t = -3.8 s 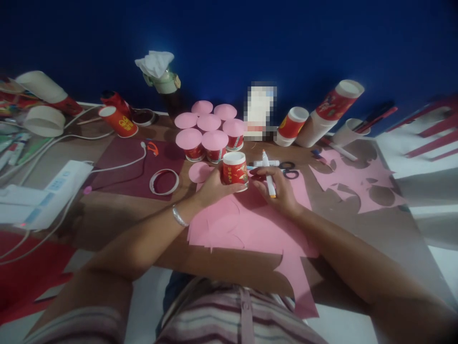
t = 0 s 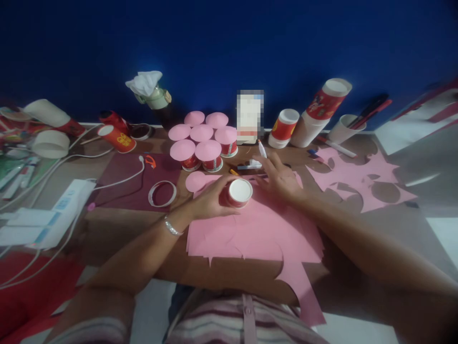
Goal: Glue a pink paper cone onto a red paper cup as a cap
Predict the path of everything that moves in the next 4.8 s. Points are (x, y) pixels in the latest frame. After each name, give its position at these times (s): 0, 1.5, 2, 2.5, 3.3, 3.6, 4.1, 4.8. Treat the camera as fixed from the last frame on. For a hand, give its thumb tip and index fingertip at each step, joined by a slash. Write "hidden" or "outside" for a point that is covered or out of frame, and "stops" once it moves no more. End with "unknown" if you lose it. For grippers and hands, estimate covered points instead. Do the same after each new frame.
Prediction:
white pen with orange end: (265, 158) (247, 168) (249, 169) (249, 170) (251, 172) (250, 168) (252, 170) (253, 172)
left hand: (241, 215)/(241, 179) (233, 170)/(234, 170) (236, 171)/(236, 172) (236, 172)/(237, 173) (239, 175)/(241, 173) (230, 170)/(239, 170) (229, 168)/(240, 168) (197, 193)/(197, 174)
right hand: (258, 174)/(253, 158) (263, 170)/(258, 169) (259, 178)/(254, 170) (257, 172)/(252, 173) (257, 175)/(257, 176) (260, 170)/(258, 171) (260, 169)/(257, 163) (268, 173)/(261, 168)

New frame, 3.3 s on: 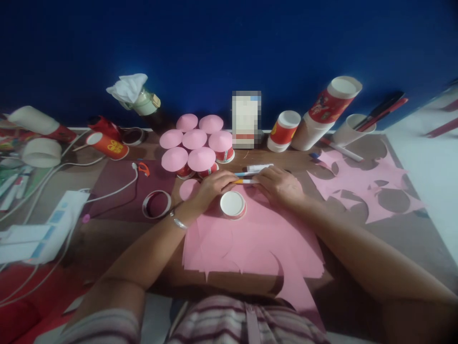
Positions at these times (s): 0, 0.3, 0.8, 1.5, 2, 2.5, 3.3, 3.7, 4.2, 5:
white glue pen: (259, 168) (259, 168) (259, 168) (259, 168) (259, 168) (259, 168) (261, 166) (254, 162) (241, 184) (248, 180)
left hand: (236, 183)/(238, 181) (226, 179)/(236, 178) (225, 178)/(236, 177) (192, 203)/(192, 183) (189, 201)/(190, 180) (237, 223)/(232, 186) (214, 211)/(225, 191) (221, 193)/(222, 183) (233, 188)/(235, 180) (224, 190)/(232, 187)
right hand: (255, 183)/(255, 183) (259, 178)/(257, 178) (258, 176)/(255, 170) (266, 182)/(258, 176) (262, 193)/(256, 187) (264, 188)/(259, 184) (266, 164)/(263, 163) (257, 169)/(257, 164) (244, 186)/(241, 181) (252, 180)/(249, 174)

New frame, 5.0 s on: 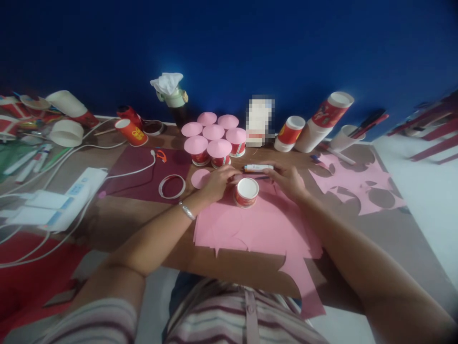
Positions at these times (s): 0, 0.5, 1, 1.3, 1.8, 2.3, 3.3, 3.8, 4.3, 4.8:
white glue pen: (259, 168) (259, 164) (255, 170) (258, 174) (258, 175) (255, 175) (253, 174) stops
left hand: (235, 178)/(242, 177) (236, 172)/(240, 164) (250, 174)/(246, 169) (254, 180)/(250, 172) (253, 181)/(248, 173) (251, 180)/(246, 173) (250, 179)/(245, 172) stops
right hand: (263, 168)/(259, 165) (264, 166)/(261, 161) (263, 173)/(257, 165) (271, 171)/(265, 181) (274, 178)/(270, 182) (269, 178)/(268, 181) (267, 178)/(272, 183) (265, 176)/(262, 176) (266, 176)/(262, 181) (259, 177)/(259, 181)

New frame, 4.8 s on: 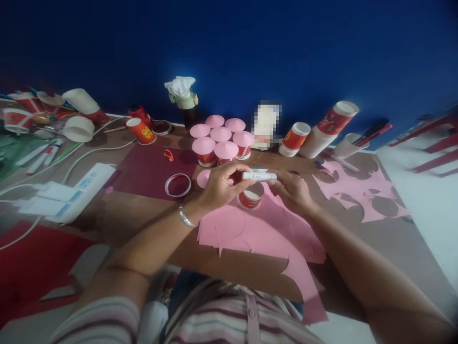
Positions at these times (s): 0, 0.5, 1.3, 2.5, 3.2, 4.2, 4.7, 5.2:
white glue pen: (259, 176) (260, 175) (262, 177) (284, 166) (282, 172) (276, 175) (279, 173) (274, 174)
left hand: (253, 179)/(251, 175) (255, 180)/(252, 175) (257, 181)/(253, 176) (259, 208)/(260, 181) (258, 201)/(253, 178) stops
right hand: (266, 178)/(264, 183) (266, 178)/(263, 181) (273, 178)/(268, 185) (283, 164)/(284, 164) (274, 173)/(279, 171) (266, 178)/(273, 177) (267, 176)/(274, 175) (265, 177)/(270, 175)

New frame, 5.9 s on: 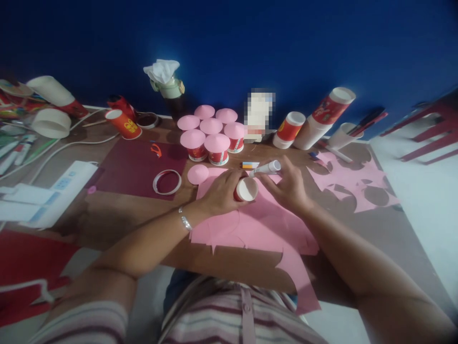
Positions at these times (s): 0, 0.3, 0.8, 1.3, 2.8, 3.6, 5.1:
red paper cup with white base: (246, 190) (246, 190) (239, 180) (241, 182) (236, 177) (233, 173) (240, 179)
left hand: (254, 201)/(247, 177) (254, 200)/(247, 177) (253, 193)/(239, 169) (252, 192)/(241, 170) (251, 187)/(236, 166) (249, 184)/(232, 159) (246, 183)/(242, 166)
right hand: (257, 172)/(262, 168) (257, 173)/(261, 169) (262, 164)/(271, 165) (258, 171)/(265, 169) (259, 170)/(266, 169) (259, 171)/(267, 168) (258, 169)/(267, 165)

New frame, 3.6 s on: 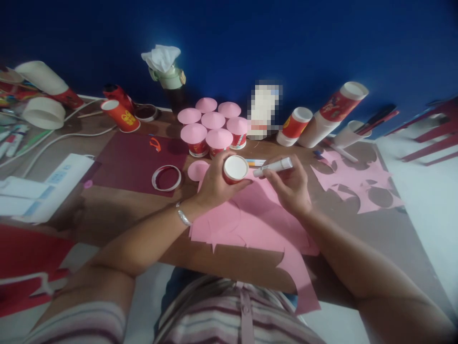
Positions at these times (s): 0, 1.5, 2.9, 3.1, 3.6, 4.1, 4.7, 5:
red paper cup with white base: (235, 170) (243, 177) (245, 181) (241, 176) stops
left hand: (251, 182)/(235, 156) (248, 181)/(245, 163) (249, 186)/(247, 167) (250, 183)/(243, 164) stops

